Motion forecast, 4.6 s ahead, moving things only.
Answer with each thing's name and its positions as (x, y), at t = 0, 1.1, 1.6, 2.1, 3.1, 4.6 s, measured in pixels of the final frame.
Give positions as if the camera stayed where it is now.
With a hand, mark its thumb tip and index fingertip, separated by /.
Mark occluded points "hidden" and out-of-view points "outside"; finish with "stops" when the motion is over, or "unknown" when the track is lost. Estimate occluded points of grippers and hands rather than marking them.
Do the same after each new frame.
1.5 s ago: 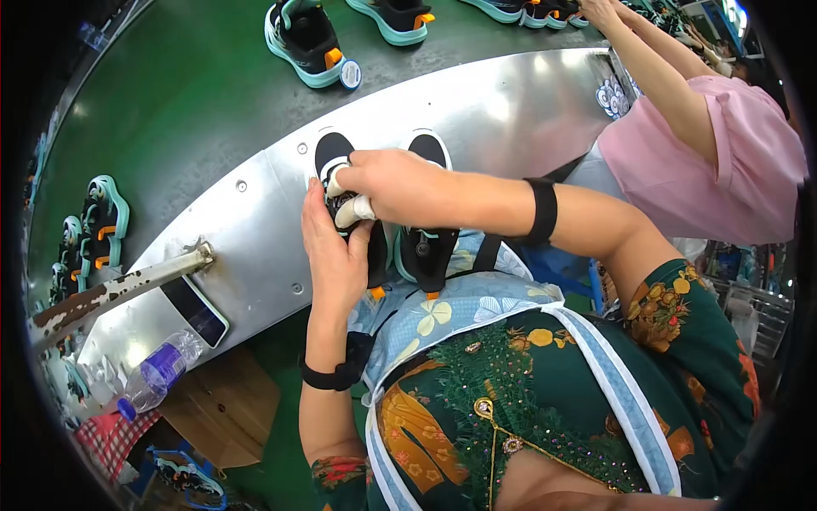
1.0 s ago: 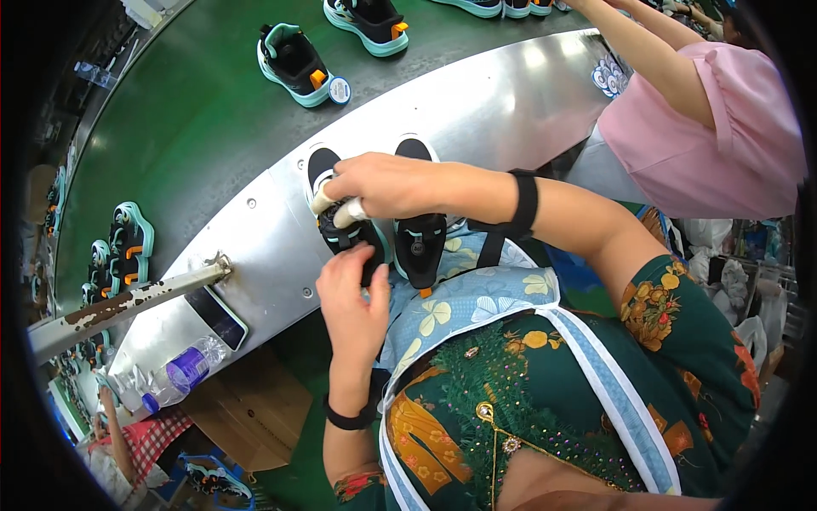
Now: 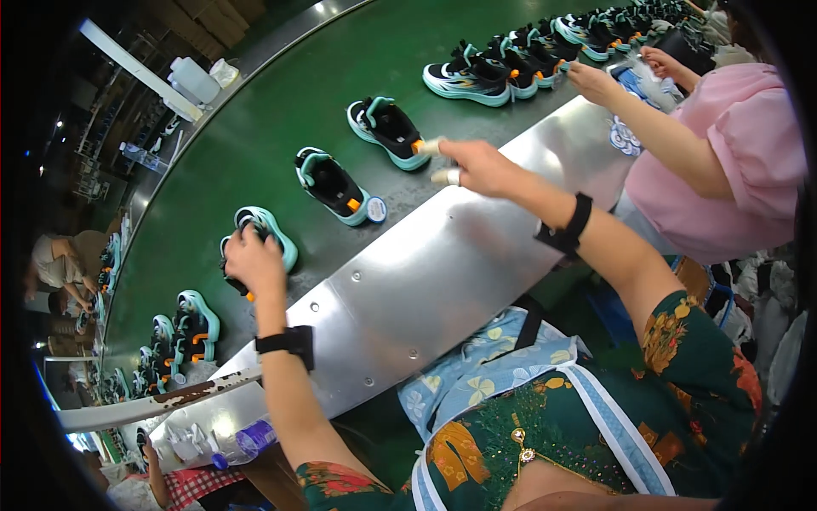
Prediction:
black and mint sneaker: (237, 258) (247, 283) stops
black and mint sneaker: (268, 239) (232, 276) stops
black and mint sneaker: (388, 134) (438, 302) (446, 295) (446, 293) stops
left hand: (269, 237)/(249, 226) (424, 319)/(417, 327) (443, 311)/(455, 320) (453, 313)/(462, 321) (456, 312)/(465, 319) (449, 309)/(465, 322)
right hand: (435, 178)/(424, 149) (454, 299)/(410, 298) (464, 296)/(432, 287) (457, 302)/(451, 284) (462, 296)/(455, 278) (478, 301)/(441, 284)

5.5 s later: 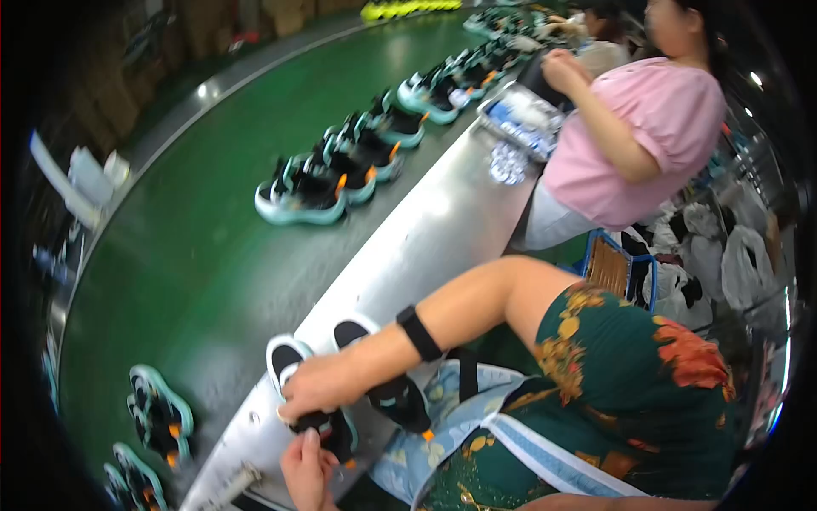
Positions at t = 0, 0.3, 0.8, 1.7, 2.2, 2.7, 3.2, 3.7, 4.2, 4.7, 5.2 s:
black and mint sneaker: (310, 399) (319, 390) (319, 386) (299, 410) (300, 407) (300, 407) (307, 400) (177, 343) (166, 361) stops
black and mint sneaker: (383, 379) (383, 379) (383, 379) (383, 379) (383, 379) (383, 379) (383, 379) (223, 334) (194, 346) stops
black and mint sneaker: (300, 198) (300, 198) (300, 198) (300, 198) (300, 198) (300, 198) (300, 198) (300, 198) (267, 230) (313, 374) (313, 374)
black and mint sneaker: (336, 175) (336, 175) (336, 175) (336, 175) (336, 175) (336, 175) (336, 175) (336, 175) (315, 211) (376, 377) (382, 391)
left hand: (313, 424)/(328, 433) (328, 418)/(331, 414) (335, 417)/(337, 411) (331, 424)/(344, 425) (327, 423)/(345, 419) (327, 419)/(344, 418) (389, 438)/(344, 416) (213, 359)/(189, 342) (309, 242)/(300, 238) (332, 444)/(320, 424) (362, 405)/(367, 411)
right hand: (325, 407)/(307, 407) (325, 400)/(306, 396) (321, 403)/(314, 394) (323, 413)/(302, 408) (324, 422)/(307, 417) (335, 400)/(303, 408) (389, 318)/(365, 301) (350, 245)/(333, 223) (344, 238)/(340, 227) (436, 405)/(406, 394) (402, 374)/(366, 380)

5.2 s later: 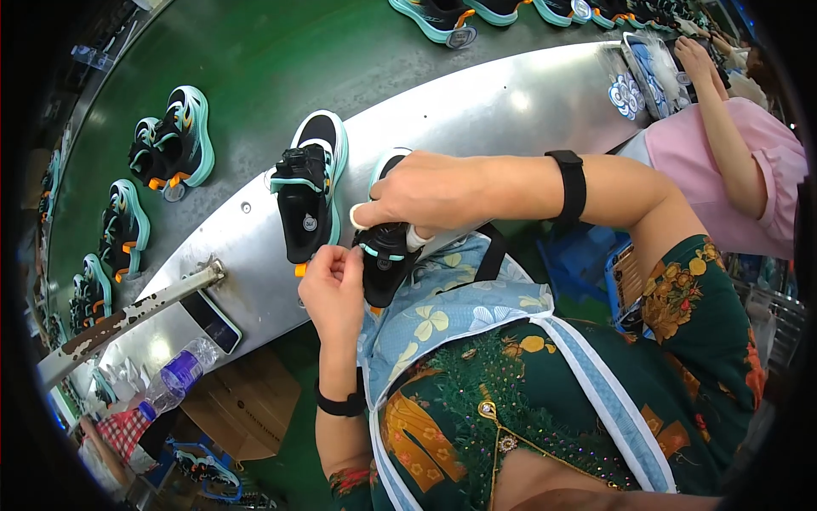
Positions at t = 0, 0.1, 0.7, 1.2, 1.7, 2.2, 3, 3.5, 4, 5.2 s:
black and mint sneaker: (309, 187) (309, 187) (309, 187) (355, 206) (358, 192) (353, 224) (364, 221) (371, 219) stops
black and mint sneaker: (388, 233) (392, 229) (410, 222) (410, 222) (410, 222) (445, 210) (457, 201) (459, 197) (465, 198) (466, 194)
left hand: (351, 252)/(353, 263) (363, 254)/(371, 270) (357, 259)/(360, 255) (313, 216)/(323, 220) (388, 248)/(374, 239) (344, 222)/(343, 208) (367, 222)/(360, 188) (378, 219)/(377, 187) (468, 225)/(486, 232) (473, 207)/(492, 221)
right hand: (415, 230)/(371, 220) (417, 230)/(376, 218) (387, 186)/(361, 163) (377, 207)/(338, 199) (377, 194)/(351, 174) (451, 241)/(430, 215) (458, 220)/(465, 197) (462, 229)/(455, 197) (485, 222)/(465, 200) (511, 215)/(482, 192)

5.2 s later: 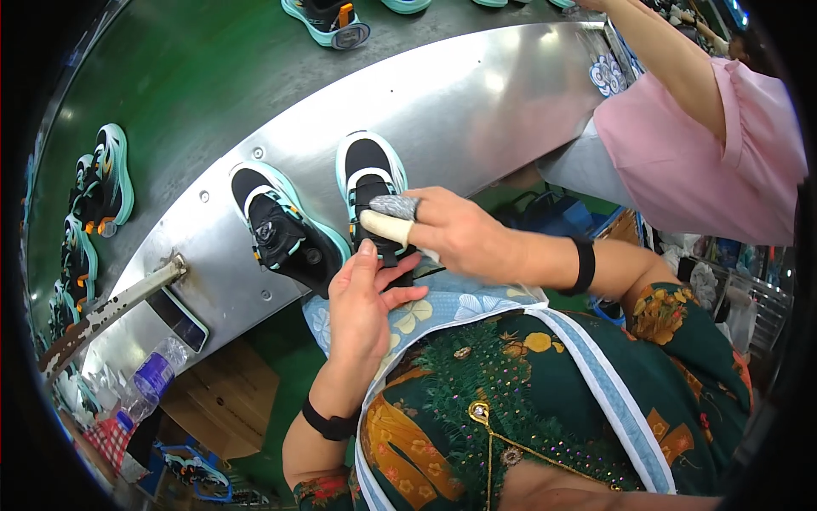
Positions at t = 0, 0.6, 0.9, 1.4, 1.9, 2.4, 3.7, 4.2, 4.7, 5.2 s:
black and mint sneaker: (286, 230) (291, 213) (291, 210) (286, 206) (285, 206) (295, 205) (133, 123) stops
black and mint sneaker: (377, 207) (178, 99) stops
black and mint sneaker: (322, 19) (322, 19) (322, 19) (322, 19) (322, 19) (322, 19) (296, 54) (313, 148) stops
black and mint sneaker: (405, 5) (405, 5) (405, 5) (405, 5) (405, 5) (405, 5) (364, 49) (387, 191) (399, 188) (399, 184)
left hand: (363, 238)/(395, 249) (304, 244)/(323, 237) (307, 240)/(326, 232) (307, 239)/(324, 230) (309, 238)/(326, 229) (312, 238)/(329, 228) (324, 93)/(314, 85) (366, 230)/(353, 226) (393, 222)/(394, 235) (410, 222)/(420, 235)
right hand: (420, 240)/(372, 219) (300, 224)/(268, 223) (302, 227)/(277, 221) (296, 215)/(289, 193) (303, 223)/(286, 209) (311, 205)/(292, 184) (375, 87)/(380, 71) (434, 174)/(396, 131) (429, 207)/(390, 190) (413, 201)/(404, 176)

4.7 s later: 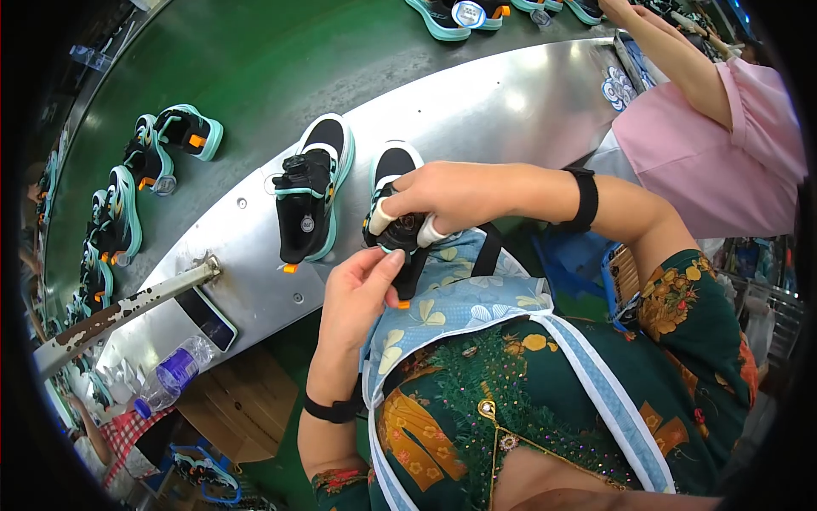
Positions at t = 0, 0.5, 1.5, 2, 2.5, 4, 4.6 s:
black and mint sneaker: (311, 189) (311, 189) (341, 212) (362, 203) (366, 193) (390, 188) (390, 188)
black and mint sneaker: (397, 220) (396, 215) (417, 227) (423, 208) (427, 204) (451, 189) (461, 177)
left hand: (393, 251)/(396, 263) (411, 250)/(421, 262) (346, 239)/(357, 254) (365, 211)/(368, 193) (365, 218)/(373, 185) (439, 221)/(460, 224) (447, 204)/(465, 211)
right hand: (428, 236)/(389, 221) (411, 231)/(402, 207) (367, 225)/(349, 204) (427, 225)/(415, 196) (434, 233)/(422, 199) (454, 213)/(447, 191) (479, 194)/(456, 167)

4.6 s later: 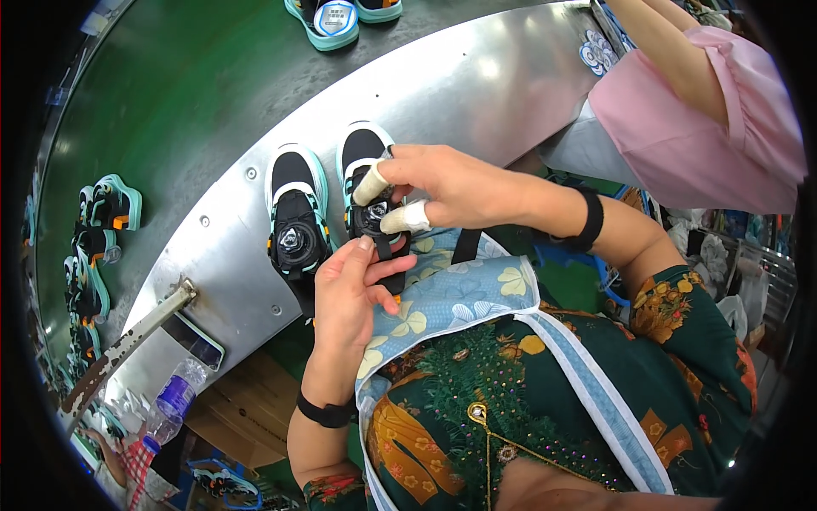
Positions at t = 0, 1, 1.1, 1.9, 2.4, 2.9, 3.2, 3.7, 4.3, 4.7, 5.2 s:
black and mint sneaker: (297, 227) (302, 218) (301, 217) (302, 215) (309, 212) (323, 210) (332, 201) (337, 200) (172, 142) (148, 138) (148, 138)
black and mint sneaker: (374, 207) (371, 201) (371, 201) (371, 201) (371, 201) (371, 201) (371, 201) (371, 201) (228, 134) (186, 108) (186, 108)
black and mint sneaker: (323, 22) (323, 22) (323, 22) (323, 22) (323, 22) (323, 22) (323, 22) (323, 22) (323, 22) (284, 25) (318, 131)
black and mint sneaker: (378, 9) (378, 9) (378, 9) (378, 9) (378, 9) (378, 9) (378, 9) (378, 9) (378, 9) (333, 7) (413, 159)
left hand: (364, 237)/(390, 238) (316, 254)/(337, 249) (316, 253)/(337, 248) (317, 251)/(337, 243) (321, 245)/(344, 238) (330, 239)/(355, 234) (333, 228)/(356, 227) (344, 236)/(358, 230) (194, 166)/(180, 138) (308, 70)/(291, 48) (370, 244)/(347, 197)
right hand: (394, 226)/(365, 198) (325, 241)/(318, 217) (324, 241)/(316, 216) (322, 232)/(313, 212) (330, 235)/(311, 216) (339, 234)/(322, 220) (348, 224)/(327, 213) (394, 186)/(341, 155) (395, 106)/(374, 75) (346, 55)/(336, 35) (469, 250)/(422, 239)

